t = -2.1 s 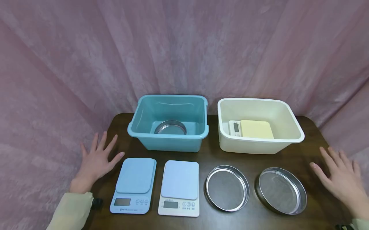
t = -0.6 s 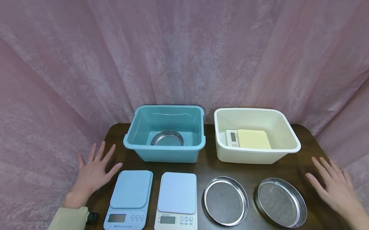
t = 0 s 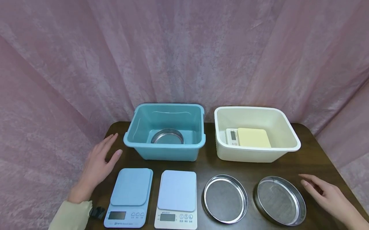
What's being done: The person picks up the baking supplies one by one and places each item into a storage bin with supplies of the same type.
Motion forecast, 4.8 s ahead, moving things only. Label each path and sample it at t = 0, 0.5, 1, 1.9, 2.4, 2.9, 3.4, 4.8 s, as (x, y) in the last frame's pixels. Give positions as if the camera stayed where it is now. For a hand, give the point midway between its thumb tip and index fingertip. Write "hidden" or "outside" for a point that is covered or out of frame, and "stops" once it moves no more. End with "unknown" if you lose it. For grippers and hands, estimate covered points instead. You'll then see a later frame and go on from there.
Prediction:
round steel mesh sieve: (280, 201) (280, 201) (280, 201) (281, 199) (285, 188) (284, 175) (277, 161) (239, 119)
left hand: (118, 142) (124, 135) (128, 134) stops
right hand: (297, 178) (294, 186) (293, 191) (293, 191) (300, 180) (300, 168) (295, 156) (257, 112)

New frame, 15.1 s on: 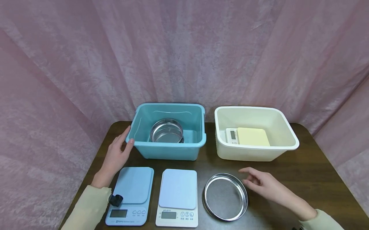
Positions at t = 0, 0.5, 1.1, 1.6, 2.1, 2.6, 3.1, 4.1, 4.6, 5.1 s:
round steel mesh sieve: (225, 197) (225, 197) (225, 197) (228, 198) (231, 198) (233, 197) (236, 194) (241, 185) (240, 177) (236, 168)
right hand: (238, 176) (236, 184) (237, 187) (239, 187) (244, 187) (248, 186) (250, 183) (256, 174) (256, 165) (251, 156)

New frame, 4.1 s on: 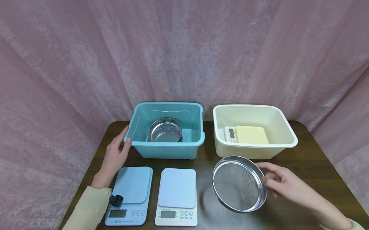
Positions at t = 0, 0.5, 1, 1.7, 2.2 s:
round steel mesh sieve: (239, 184) (238, 176) (234, 167) (226, 148) (220, 133)
right hand: (255, 173) (254, 164) (249, 154) (242, 137) (237, 123)

